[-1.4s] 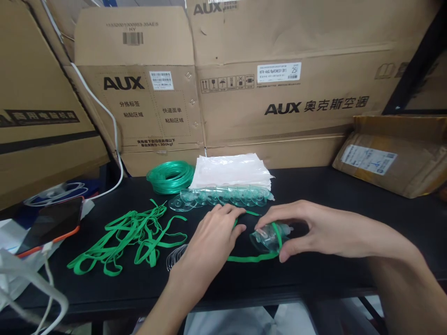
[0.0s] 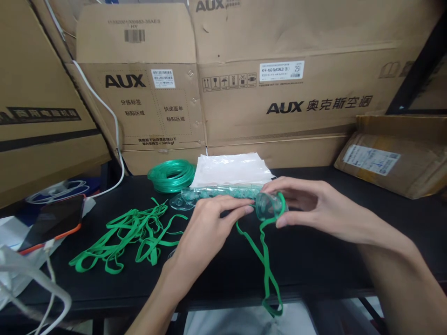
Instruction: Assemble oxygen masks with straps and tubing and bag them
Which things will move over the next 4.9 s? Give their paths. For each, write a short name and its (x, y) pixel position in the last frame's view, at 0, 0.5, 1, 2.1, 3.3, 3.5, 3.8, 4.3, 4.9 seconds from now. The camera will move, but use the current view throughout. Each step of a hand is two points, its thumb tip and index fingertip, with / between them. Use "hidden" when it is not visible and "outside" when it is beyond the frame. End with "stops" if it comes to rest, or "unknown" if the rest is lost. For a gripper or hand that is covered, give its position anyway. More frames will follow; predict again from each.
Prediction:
clear green oxygen mask: (270, 207) (260, 188) (255, 195) (265, 220) (244, 213) (241, 211) (244, 203) (249, 196) (256, 197)
green elastic strap: (265, 262) (247, 218) (249, 228) (243, 251) (260, 191) (253, 200) (238, 187) (227, 231) (238, 237)
left hand: (250, 208)/(260, 205) (238, 194)/(241, 195) (238, 197)/(244, 195) (255, 207)/(262, 192) (247, 209)/(247, 201) (247, 210)/(245, 208) (243, 193)/(240, 196) (242, 187)/(240, 196) (247, 197)/(240, 203)
right hand: (275, 227)/(264, 199) (261, 207)/(269, 177) (256, 215)/(264, 188) (261, 201)/(263, 202) (290, 175)/(289, 175) (277, 185)/(277, 189) (259, 193)/(259, 181) (249, 201)/(253, 188) (256, 211)/(261, 190)

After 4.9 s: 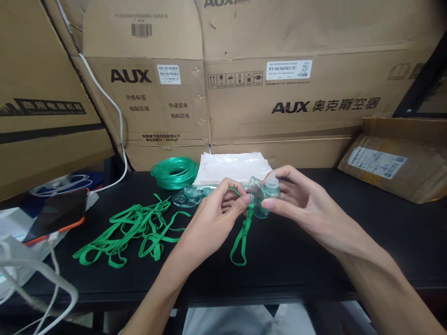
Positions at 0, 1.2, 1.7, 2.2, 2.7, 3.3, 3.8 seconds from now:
clear green oxygen mask: (263, 195) (296, 204) (290, 230) (289, 235) stops
green elastic strap: (243, 234) (249, 203) (254, 237) (249, 241) stops
coiled green oxygen tubing: hidden hidden hidden (178, 167) (176, 166) (160, 120) (226, 132)
left hand: (253, 195)/(246, 201) (206, 194)/(204, 200) (223, 215)/(216, 221) (189, 171)/(182, 169) (183, 165)/(178, 168) (159, 95)/(156, 108) (223, 94)/(218, 112)
right hand: (262, 210)/(268, 188) (293, 214)/(281, 194) (290, 239)/(279, 219) (284, 244)/(275, 218) (284, 244)/(276, 219) (285, 243)/(275, 216) (284, 242)/(277, 220)

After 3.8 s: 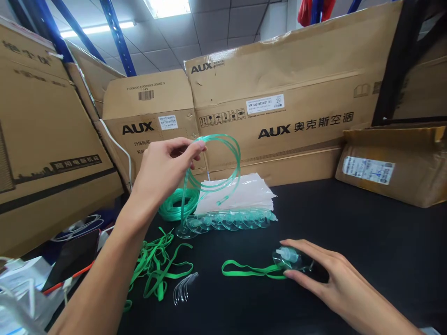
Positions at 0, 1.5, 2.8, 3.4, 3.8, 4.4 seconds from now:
clear green oxygen mask: (291, 260) (268, 242) (277, 250) (294, 248) (311, 239) (312, 216)
green elastic strap: (251, 271) (244, 269) hidden outside (325, 310) (300, 239)
coiled green oxygen tubing: (212, 173) (233, 240) (267, 301) (266, 290) (264, 296) (252, 270)
left hand: (205, 145)/(205, 156) (237, 202)/(234, 205) (248, 257)/(261, 254) (255, 302)/(246, 303) (270, 316)/(263, 306) (250, 314)/(251, 307)
right hand: (284, 268)/(276, 244) (259, 244)/(254, 236) (274, 259)/(265, 246) (291, 251)/(282, 242) (285, 246)/(292, 240) (290, 221)/(296, 212)

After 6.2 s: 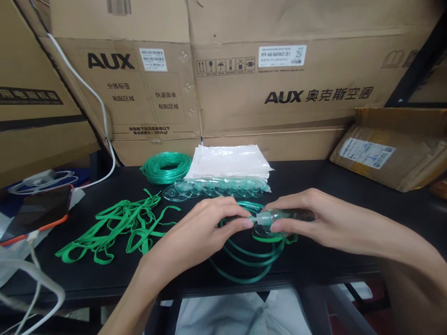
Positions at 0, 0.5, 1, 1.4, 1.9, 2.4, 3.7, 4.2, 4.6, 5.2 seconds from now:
clear green oxygen mask: (281, 219) (281, 216) (271, 217) (278, 220) (272, 219) (274, 216) (270, 208) stops
green elastic strap: (274, 238) (281, 236) (282, 237) (288, 241) (285, 239) (287, 235) (264, 225) hidden hidden hidden
coiled green oxygen tubing: (246, 244) (246, 243) (245, 243) (245, 243) (241, 237) (240, 237) (244, 240) (244, 242) (246, 237) (246, 237)
left hand: (252, 223)/(255, 224) (254, 220)/(257, 222) (249, 214)/(252, 214) (249, 214)/(252, 213) (247, 214)/(247, 213) (249, 212)/(249, 210) (242, 207)/(243, 224) (252, 216)/(246, 242) (241, 211)/(246, 227) (239, 210)/(246, 225)
right hand: (272, 228)/(261, 219) (272, 224)/(266, 218) (265, 216)/(272, 230) (266, 213)/(290, 235) (262, 217)/(273, 229) (271, 205)/(271, 217) (256, 218)/(248, 200) (266, 227)/(252, 204) (262, 220)/(253, 202) (262, 217)/(254, 215)

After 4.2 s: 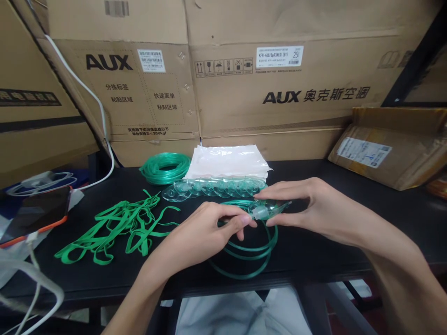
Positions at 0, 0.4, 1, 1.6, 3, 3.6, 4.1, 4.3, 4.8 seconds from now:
clear green oxygen mask: (270, 209) (268, 206) (269, 208) (270, 210) hidden hidden hidden hidden (303, 220)
coiled green oxygen tubing: (243, 241) (244, 236) (245, 236) (244, 236) (262, 268) (267, 272) (283, 280) (289, 282) (303, 259)
left hand: (251, 215)/(245, 241) (240, 211)/(245, 226) (238, 210)/(245, 224) (247, 220)/(251, 226) (226, 222)/(229, 226) (249, 240)/(249, 234) (256, 261)/(259, 260) (266, 255)/(268, 261) (283, 226)/(287, 239)
right hand: (265, 226)/(251, 204) (261, 219)/(251, 202) (261, 216)/(253, 214) (258, 222)/(248, 208) unknown

